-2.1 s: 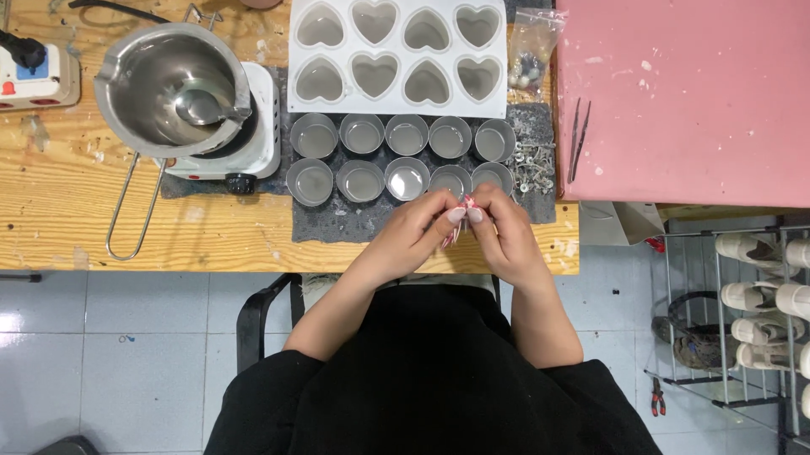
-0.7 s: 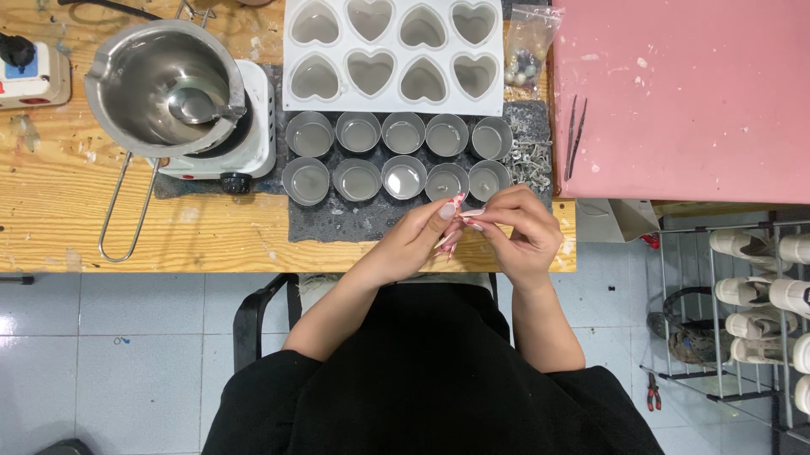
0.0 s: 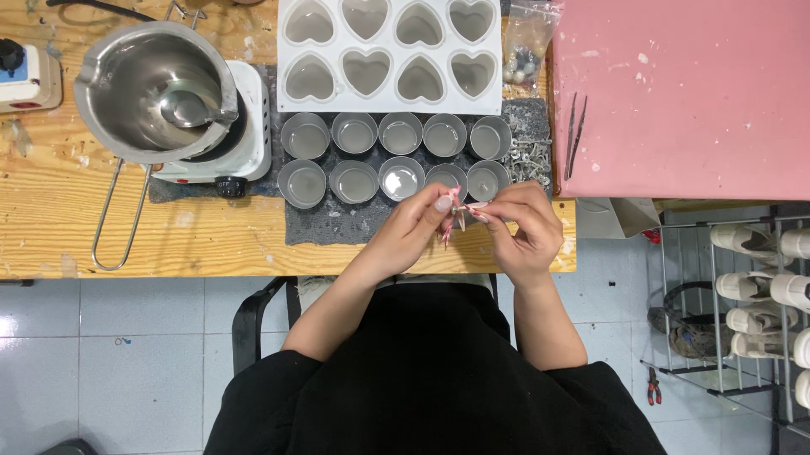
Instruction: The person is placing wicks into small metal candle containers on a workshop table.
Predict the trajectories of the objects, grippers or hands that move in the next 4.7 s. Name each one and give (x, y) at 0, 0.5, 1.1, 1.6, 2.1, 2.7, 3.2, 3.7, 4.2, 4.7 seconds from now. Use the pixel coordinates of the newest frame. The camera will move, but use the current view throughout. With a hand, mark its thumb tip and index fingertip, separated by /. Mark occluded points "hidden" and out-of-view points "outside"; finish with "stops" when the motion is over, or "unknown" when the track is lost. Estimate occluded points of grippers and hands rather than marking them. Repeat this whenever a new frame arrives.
short candle wick with metal tab: (463, 209) (476, 197) (493, 132) stops
left hand: (446, 200)/(458, 213) (458, 194)/(465, 200) (471, 166)/(475, 127) (466, 164)/(472, 125) (474, 169)/(473, 126) (473, 171)/(471, 124) (474, 171)/(471, 123) (474, 171)/(471, 123) (476, 169)/(471, 122) (479, 209)/(483, 192)
right hand: (473, 211)/(485, 206) (489, 202)/(498, 197) (502, 138)/(507, 130) (495, 134)/(503, 126) (493, 135)/(498, 127) (491, 133)/(498, 128) (491, 133)/(498, 126) (492, 134)/(499, 127) (495, 130)/(499, 123) (541, 173)/(554, 166)

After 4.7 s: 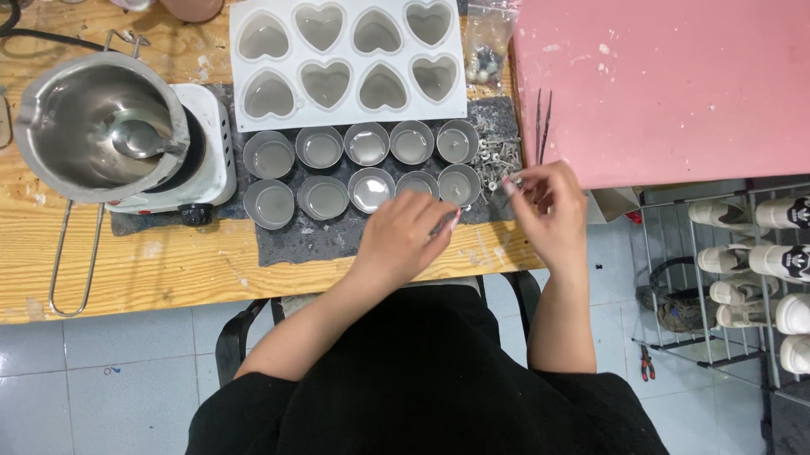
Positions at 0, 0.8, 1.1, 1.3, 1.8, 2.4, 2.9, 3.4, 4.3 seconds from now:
short candle wick with metal tab: hidden (463, 216) (456, 225) (439, 228) (412, 228) (421, 239) (435, 219) (428, 223) (415, 225)
left hand: (450, 227)/(451, 210) (448, 241)/(446, 218) (444, 231)/(455, 221) (436, 222)/(449, 224) (404, 213)/(408, 225) (415, 212)/(428, 233) (428, 223)/(425, 217) (416, 220)/(419, 219) (399, 218)/(412, 240)
right hand: (509, 185)/(521, 178) (469, 218)/(478, 207) (464, 233)/(473, 219) (440, 234)/(447, 223) (419, 241)/(421, 226) (424, 225)/(437, 224) (440, 211)/(447, 213) (441, 213)/(443, 212) (433, 229)/(425, 222)

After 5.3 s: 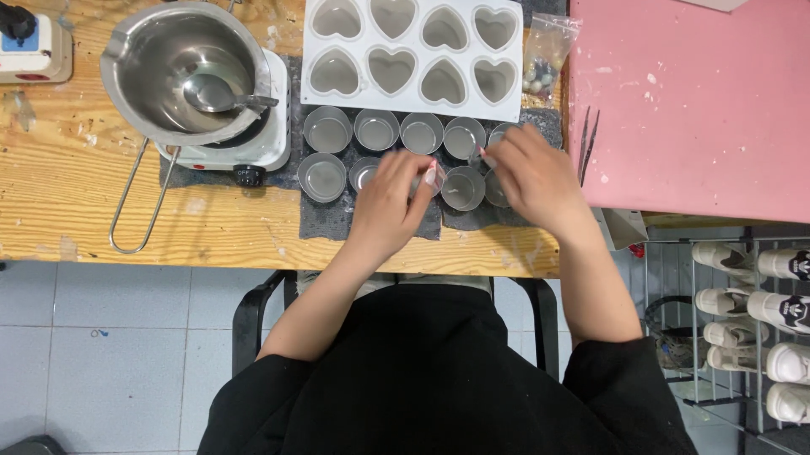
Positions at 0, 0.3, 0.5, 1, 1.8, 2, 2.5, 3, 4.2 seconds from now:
short candle wick with metal tab: (476, 158) (461, 138) (460, 136) (456, 135) (456, 135) (459, 135) (471, 137) stops
left hand: (430, 180)/(430, 168) (438, 176)/(441, 150) (436, 175)/(440, 146) (438, 180)/(442, 147) (441, 182)/(443, 150) (441, 182)/(444, 149) (461, 189)/(466, 154) (520, 221)/(532, 162) (548, 183)/(533, 181)
right hand: (497, 165)/(494, 155) (483, 145)/(474, 135) (477, 143)/(469, 134) (470, 144)/(464, 136) (471, 144)/(462, 133) (469, 142)/(467, 131) (553, 144)/(560, 133) (534, 197)/(544, 171) (557, 194)/(561, 178)

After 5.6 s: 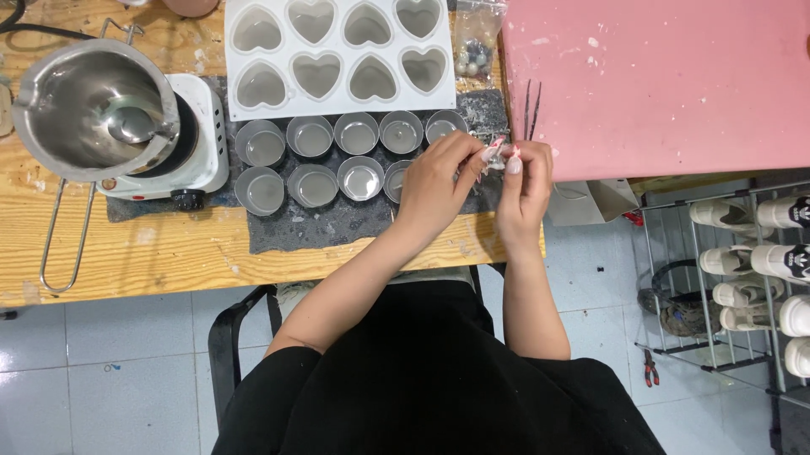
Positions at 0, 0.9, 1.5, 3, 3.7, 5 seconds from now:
short candle wick with metal tab: (499, 155) (485, 144) (468, 178) (386, 197) (376, 195) (371, 184)
left hand: (486, 156)/(479, 155) (467, 149)/(472, 161) (460, 170)/(458, 192) (389, 205)/(385, 186) (383, 208)/(378, 183) (380, 219)/(346, 162)
right hand: (513, 157)/(509, 155) (523, 149)/(512, 151) (475, 179)/(476, 180) (397, 201)/(397, 189) (386, 201)/(387, 186) (388, 189)/(384, 178)

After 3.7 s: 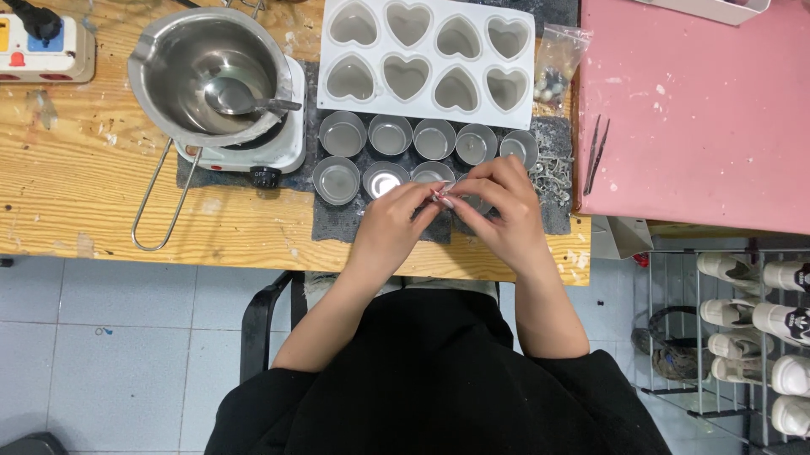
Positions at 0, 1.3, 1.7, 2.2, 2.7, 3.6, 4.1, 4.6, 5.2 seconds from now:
short candle wick with metal tab: (440, 193) (435, 182) (429, 182) (431, 182) (431, 181) (430, 182) (432, 181) stops
left hand: (442, 207)/(441, 182) (436, 218)/(417, 157) (435, 206)/(419, 152) (437, 206)/(423, 156) (436, 207)/(422, 158) (436, 205)/(422, 161) (436, 207)/(422, 161) (436, 202)/(424, 159) (519, 219)/(531, 179)
right hand: (450, 201)/(456, 187) (448, 190)/(448, 179) (440, 190)/(440, 180) (440, 189)/(440, 181) (436, 189)/(438, 180) (436, 188)/(437, 180) (440, 186)/(439, 176) (484, 173)/(480, 164) (556, 207)/(568, 186)

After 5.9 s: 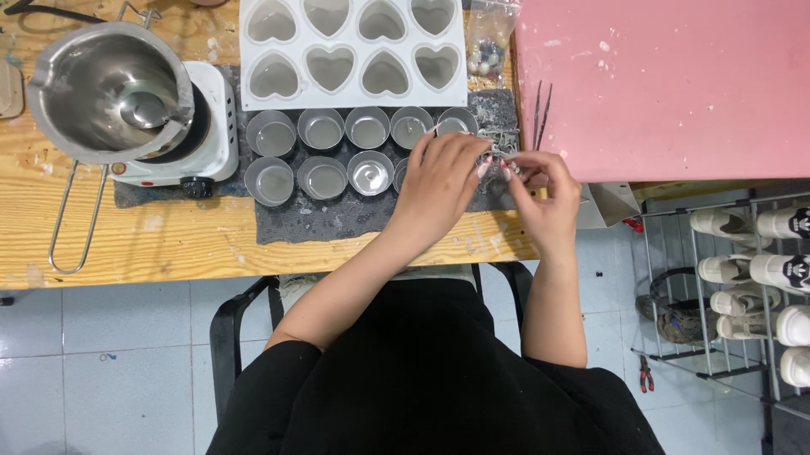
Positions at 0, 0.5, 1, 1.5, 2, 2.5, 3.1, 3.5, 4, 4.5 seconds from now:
short candle wick with metal tab: (495, 161) (488, 177) (488, 181) (494, 186) (508, 180) (502, 177) (494, 173) (451, 183) (411, 183) (398, 186)
left hand: (477, 176)/(485, 143) (477, 182)/(481, 152) (475, 182)/(478, 149) (481, 191)/(491, 165) (488, 198)/(495, 170) (480, 194)/(479, 177) (476, 186)/(493, 173) (433, 181)/(438, 163) (416, 194)/(415, 160) (405, 197)/(402, 163)
right hand: (507, 172)/(517, 157) (487, 195)/(493, 178) (489, 188)/(498, 179) (501, 193)/(506, 183) (517, 185)/(522, 180) (496, 194)/(499, 180) (483, 187)/(486, 185) (465, 194)/(481, 172) (429, 192)/(431, 175) (420, 195)/(416, 178)

